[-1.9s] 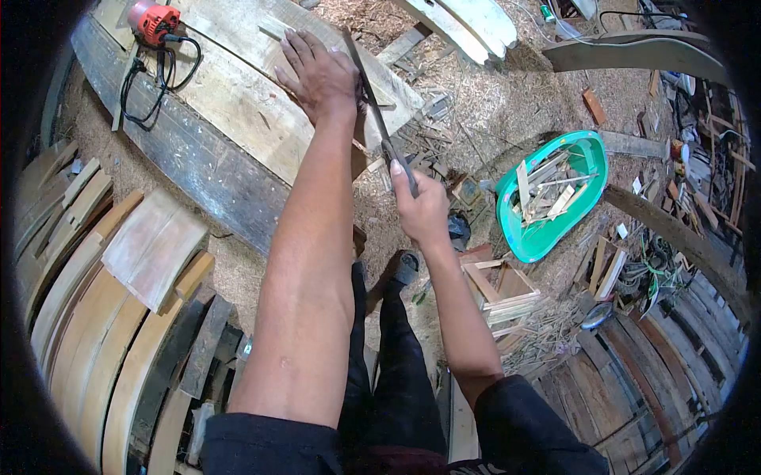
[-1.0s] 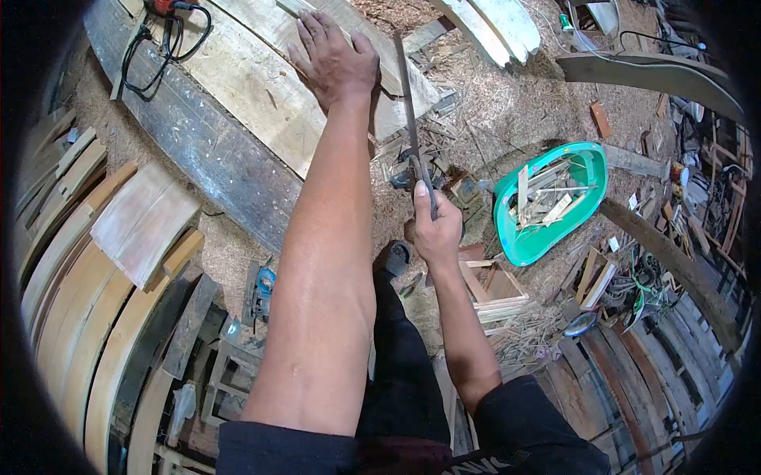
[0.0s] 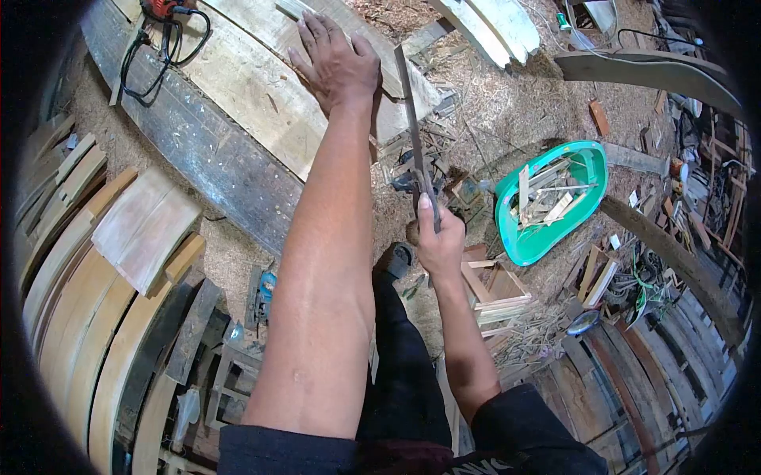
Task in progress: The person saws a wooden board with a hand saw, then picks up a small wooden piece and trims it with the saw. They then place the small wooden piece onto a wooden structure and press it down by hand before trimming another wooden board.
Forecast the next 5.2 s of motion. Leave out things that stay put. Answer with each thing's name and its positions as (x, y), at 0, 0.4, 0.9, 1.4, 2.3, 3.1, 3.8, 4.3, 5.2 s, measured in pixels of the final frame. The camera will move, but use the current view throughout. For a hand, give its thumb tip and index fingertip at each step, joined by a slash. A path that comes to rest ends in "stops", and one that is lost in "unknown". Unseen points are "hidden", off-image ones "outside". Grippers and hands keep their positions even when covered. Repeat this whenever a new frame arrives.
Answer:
hand saw: (416, 139) (416, 131) (413, 130) (412, 118) (417, 138) (414, 122) (411, 118) (415, 133) (412, 115)
right hand: (421, 198)/(420, 222) (422, 190)/(422, 215) (419, 191)/(419, 211) (422, 179)/(422, 205) (426, 196)/(427, 223) (424, 183)/(425, 207) (421, 173)/(424, 197) (423, 195)/(425, 219) (424, 177)/(425, 200)

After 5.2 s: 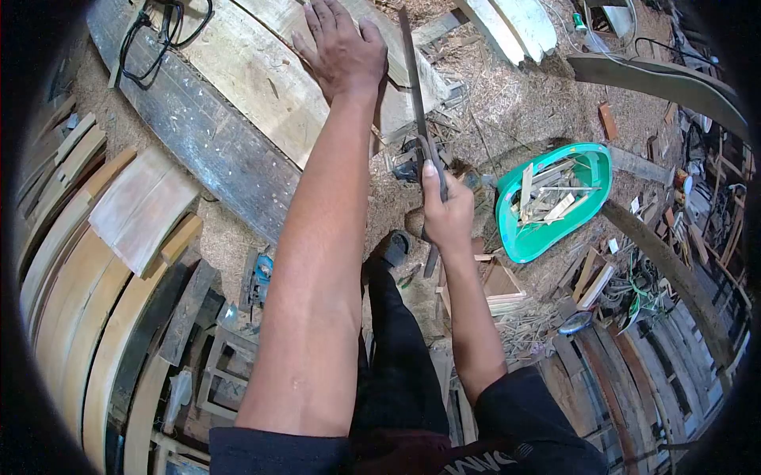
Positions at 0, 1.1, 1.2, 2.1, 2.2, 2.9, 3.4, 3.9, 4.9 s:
hand saw: (419, 108) (453, 120) (452, 123) (426, 149) (425, 146) (425, 147) (424, 144) (425, 158) (425, 162)
small pale wooden strip: (352, 30) (355, 33) (357, 32) (386, 35) (385, 35) (390, 34) (410, 52) stops
left hand: (365, 19)/outside (360, 21)/outside (363, 20)/outside (393, 22)/outside (394, 13)/outside (382, 14)/outside stops
right hand: (427, 173)/(426, 196) (446, 184)/(442, 202) (443, 193)/(442, 202) (411, 212)/(416, 217) (411, 209)/(414, 215) (413, 212)/(413, 216) (412, 205)/(407, 212) (412, 217)/(407, 212) (416, 223)/(411, 227)

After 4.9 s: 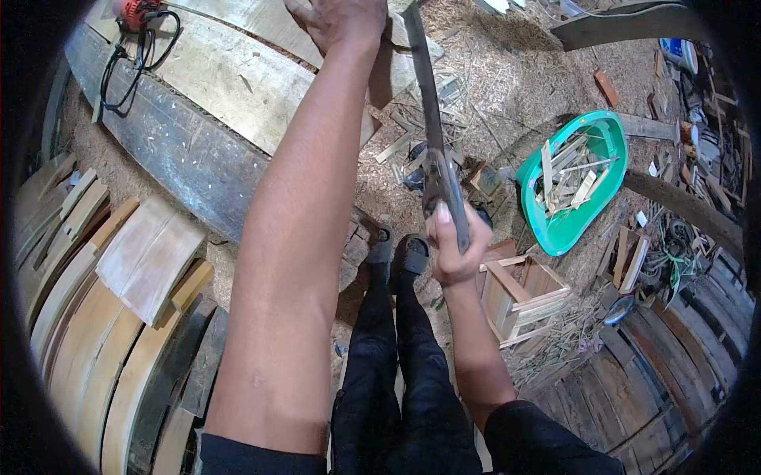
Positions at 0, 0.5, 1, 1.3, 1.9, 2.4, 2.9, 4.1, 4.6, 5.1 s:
hand saw: (433, 128) (427, 99) (431, 124) (431, 130) (422, 96) (431, 137) (427, 89) (438, 127) (428, 85) (434, 110)
right hand: (437, 206)/(432, 214) (430, 167)/(429, 183) (435, 195)/(428, 202) (432, 203)/(426, 204) (423, 168)/(418, 171) (433, 208)/(426, 211) (433, 155)/(432, 170) (444, 208)/(437, 201) (437, 155)/(436, 169) (442, 193)/(437, 193)

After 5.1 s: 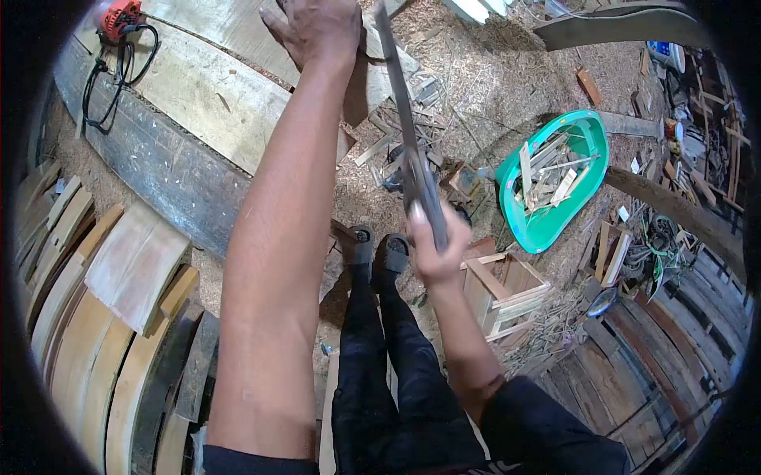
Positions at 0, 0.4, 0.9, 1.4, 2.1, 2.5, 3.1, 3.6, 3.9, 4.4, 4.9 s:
hand saw: (407, 128) (410, 152) (401, 96) (401, 102) (407, 147) (417, 148) (409, 120) (420, 149) (416, 149) (408, 109) (412, 121)
small pale wooden strip: (372, 40) (373, 41) (371, 39) (365, 32) (340, 23) (356, 39) (362, 40) stops
right hand: (414, 211)/(410, 209) (414, 221)/(412, 226) (412, 168)/(410, 183) (403, 171)/(410, 189) (418, 228)/(415, 233) (429, 232)/(424, 242) (418, 198)/(415, 209) (431, 226)/(422, 229) (437, 229)/(430, 244) (430, 195)/(419, 206) (428, 206)/(422, 216)

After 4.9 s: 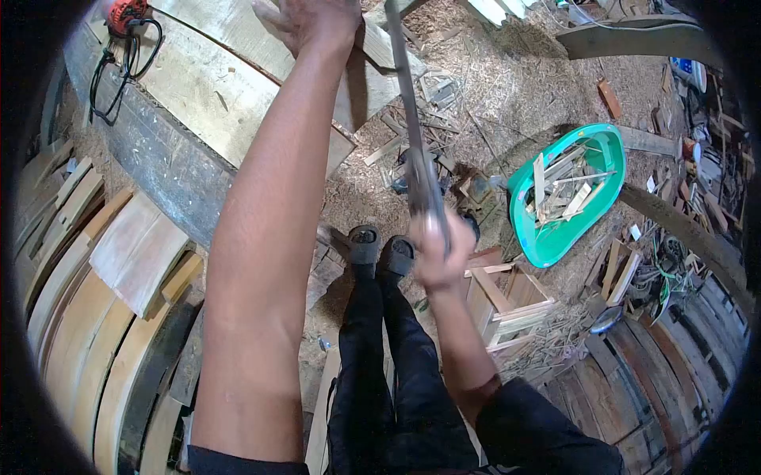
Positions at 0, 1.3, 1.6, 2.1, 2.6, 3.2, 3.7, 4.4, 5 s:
hand saw: (414, 128) (406, 107) (417, 126) (412, 121) (421, 155) (418, 157) (411, 107) (412, 104) (420, 160)
right hand: (424, 222)/(419, 230) (413, 193)/(414, 206) (432, 226)/(423, 236) (418, 220)/(415, 232) (432, 251)/(427, 264) (428, 255)/(426, 262) (427, 199)/(424, 212) (439, 194)/(430, 220) (437, 263)/(430, 277)

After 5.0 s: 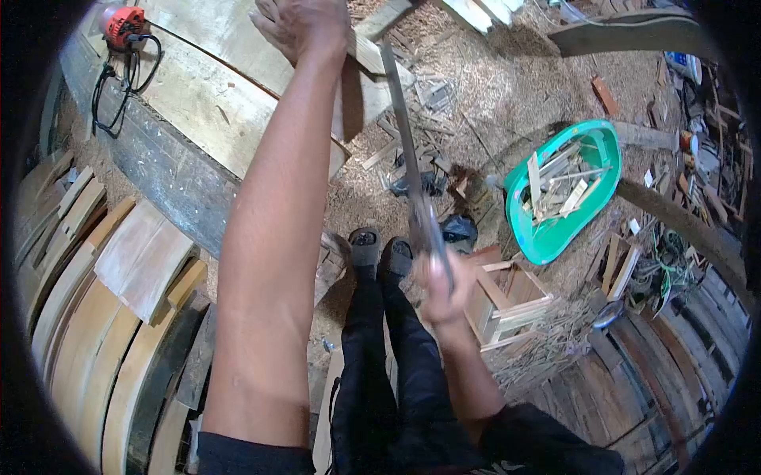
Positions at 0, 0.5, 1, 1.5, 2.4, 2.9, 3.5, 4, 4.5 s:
hand saw: (411, 166) (435, 114) (425, 160) hidden hidden hidden hidden hidden hidden
small pale wooden strip: (360, 47) (356, 19) (328, 32) (172, 360) hidden hidden hidden hidden hidden
right hand: (429, 262)/(424, 276) (445, 187)/(432, 202) (451, 259)/(447, 267) outside unknown

